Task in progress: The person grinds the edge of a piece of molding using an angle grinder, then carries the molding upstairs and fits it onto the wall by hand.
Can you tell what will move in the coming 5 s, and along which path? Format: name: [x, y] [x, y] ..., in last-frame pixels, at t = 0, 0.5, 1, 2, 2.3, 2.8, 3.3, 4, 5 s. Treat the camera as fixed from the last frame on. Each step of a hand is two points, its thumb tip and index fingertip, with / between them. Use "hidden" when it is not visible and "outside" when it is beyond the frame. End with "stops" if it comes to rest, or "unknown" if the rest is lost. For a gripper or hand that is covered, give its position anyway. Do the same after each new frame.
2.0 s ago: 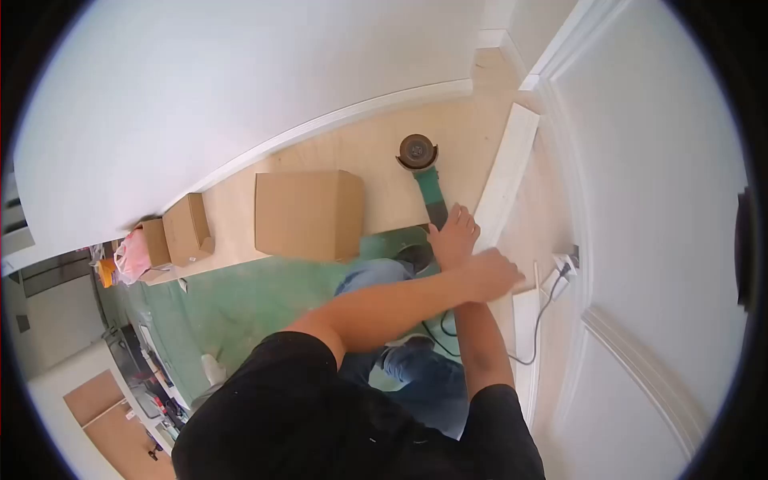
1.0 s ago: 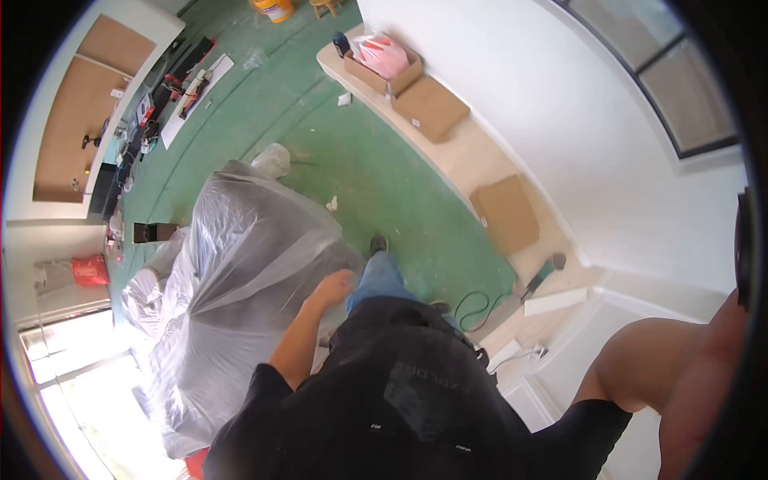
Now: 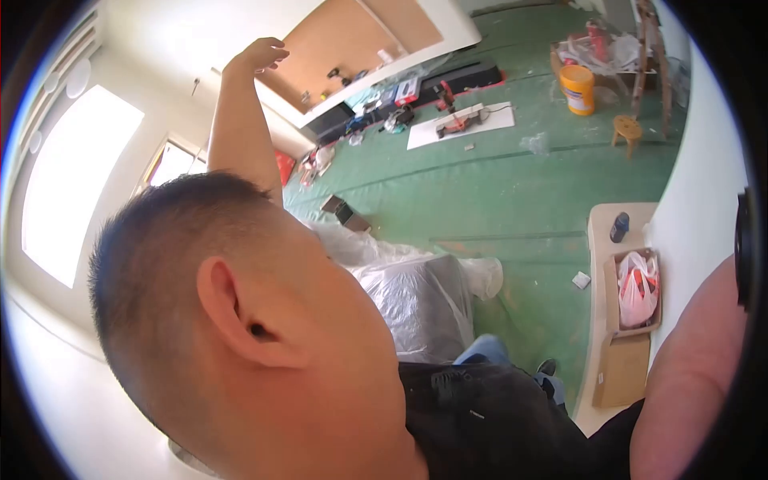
left hand: [284, 51]/[281, 42] outside [509, 14]/[512, 15] [617, 65]/[617, 69] [661, 96]/[662, 100] unknown
right hand: [533, 294]/[543, 239] [486, 68]/[482, 51] outside unknown

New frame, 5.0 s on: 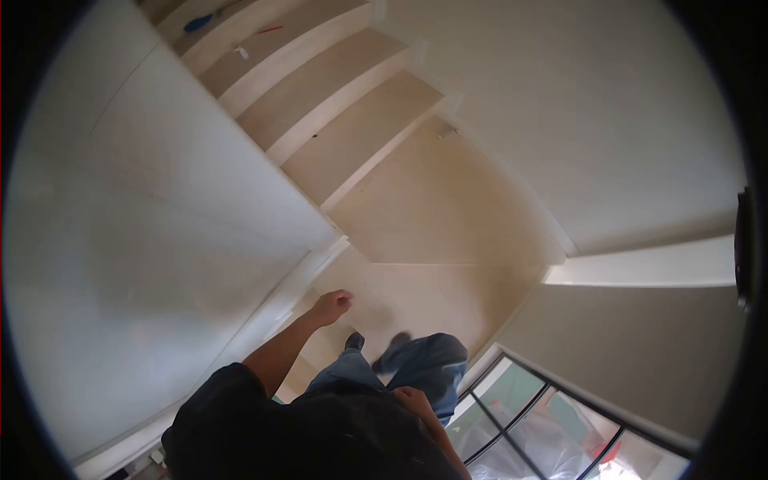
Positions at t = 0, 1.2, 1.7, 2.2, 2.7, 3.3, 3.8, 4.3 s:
left hand: [347, 306]/[349, 299] [318, 128]/[320, 132] [225, 70]/[220, 76] [180, 63]/[177, 68] [177, 65]/[173, 72] [180, 62]/[179, 70] [179, 63]/[180, 71] [186, 62]/[183, 71]
right hand: [396, 390]/[394, 391] [403, 82]/[404, 90] [322, 16]/[324, 18] [312, 20]/[312, 18] stops

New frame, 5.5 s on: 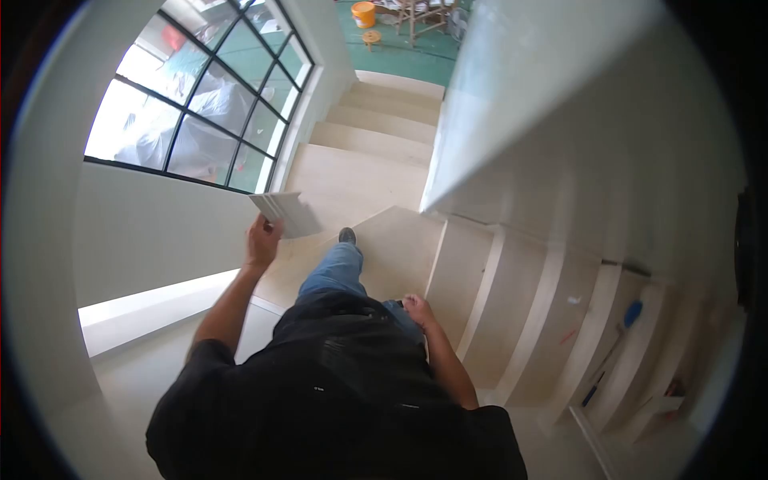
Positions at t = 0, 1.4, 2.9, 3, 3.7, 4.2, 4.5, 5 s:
short white mitered molding piece: [286, 214] [351, 26] [363, 11] [360, 13] [320, 29] [286, 41] [280, 50] [245, 89]
left hand: [285, 219]/[281, 219] [355, 18]/[344, 18] [365, 6]/[359, 10] [362, 8]/[355, 13] [322, 24]/[319, 30] [284, 38]/[284, 44] [275, 48]/[278, 53] [242, 86]/[246, 91]
right hand: [406, 300]/[407, 297] [368, 17]/[366, 24] [425, 32]/[426, 33] [422, 31]/[423, 33] [355, 11]/[355, 12] [306, 24]/[307, 25] [265, 46]/[264, 47] [249, 84]/[249, 87]

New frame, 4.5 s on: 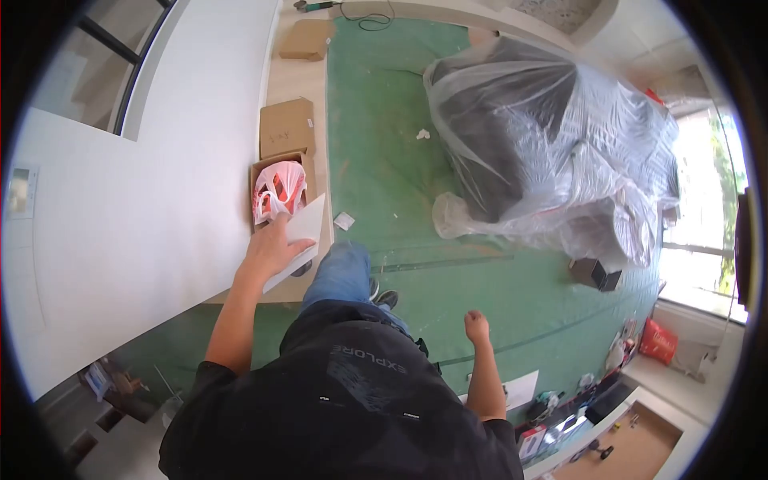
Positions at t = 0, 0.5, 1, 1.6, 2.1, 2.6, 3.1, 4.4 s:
green angle grinder: [314, 6] [314, 6] [314, 6] [314, 6] [311, 7] outside outside outside
short white mitered molding piece: [298, 240] [360, 33] outside outside [299, 7] [307, 9] stops
left hand: [312, 238]/[288, 215] [370, 31]/[347, 29] outside outside [298, 4]/[294, 12] [305, 5]/[301, 13] [310, 4]/[307, 14] [312, 4]/[304, 13]
right hand: [465, 315]/[468, 313] [429, 134]/[428, 135] [411, 35]/[411, 40] outside [317, 5]/[316, 3] outside outside outside

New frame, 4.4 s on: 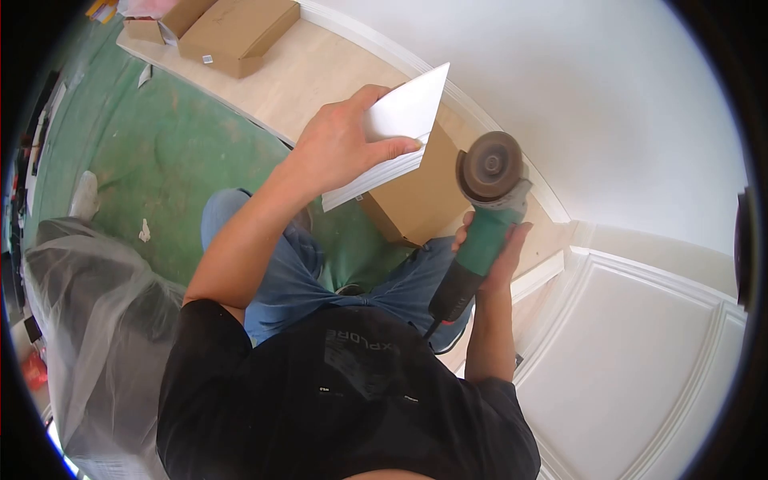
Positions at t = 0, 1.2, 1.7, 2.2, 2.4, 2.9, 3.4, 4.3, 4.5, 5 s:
green angle grinder: [485, 234] [455, 240] [466, 239] [470, 233] [473, 233] [474, 233] [472, 235] stops
short white mitered molding piece: [390, 137] [380, 121] [400, 127] [406, 123] [403, 123] [409, 125] stops
left hand: [409, 145]/[385, 99] [395, 113]/[383, 82] [408, 133]/[402, 98] [406, 130]/[401, 96] [407, 130]/[399, 93] [408, 133]/[407, 101] [410, 136]/[407, 100] stops
right hand: [532, 223]/[478, 205] [484, 231]/[441, 222] [501, 224]/[453, 219] [501, 214]/[456, 210] [501, 214]/[457, 210] [505, 215]/[457, 210] [504, 214]/[456, 209] [496, 215]/[450, 210] [493, 215]/[448, 212] [498, 218]/[452, 213]

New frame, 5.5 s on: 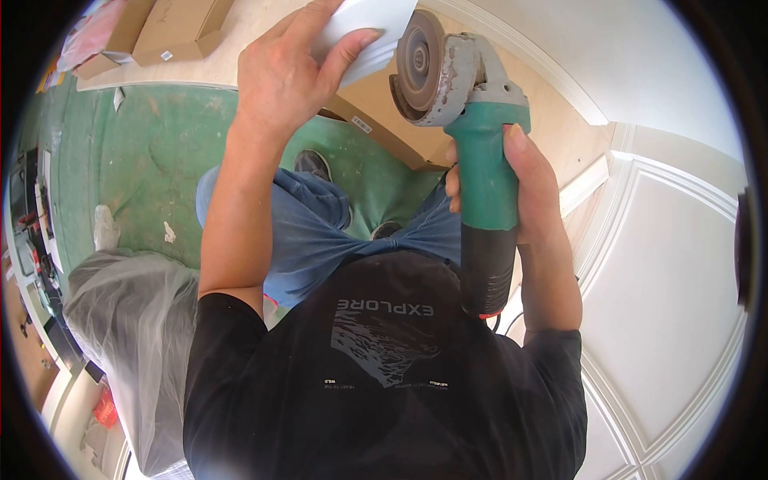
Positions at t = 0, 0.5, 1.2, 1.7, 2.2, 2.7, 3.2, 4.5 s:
green angle grinder: [485, 154] [479, 154] [494, 149] [487, 149] [483, 149] [478, 150] [483, 147] [469, 151]
right hand: [518, 124]/[461, 126] [511, 121]/[454, 129] [528, 119]/[467, 123] [516, 120]/[462, 128] [511, 120]/[458, 128] [505, 120]/[452, 130] [514, 117]/[458, 126] [494, 120]/[443, 130]

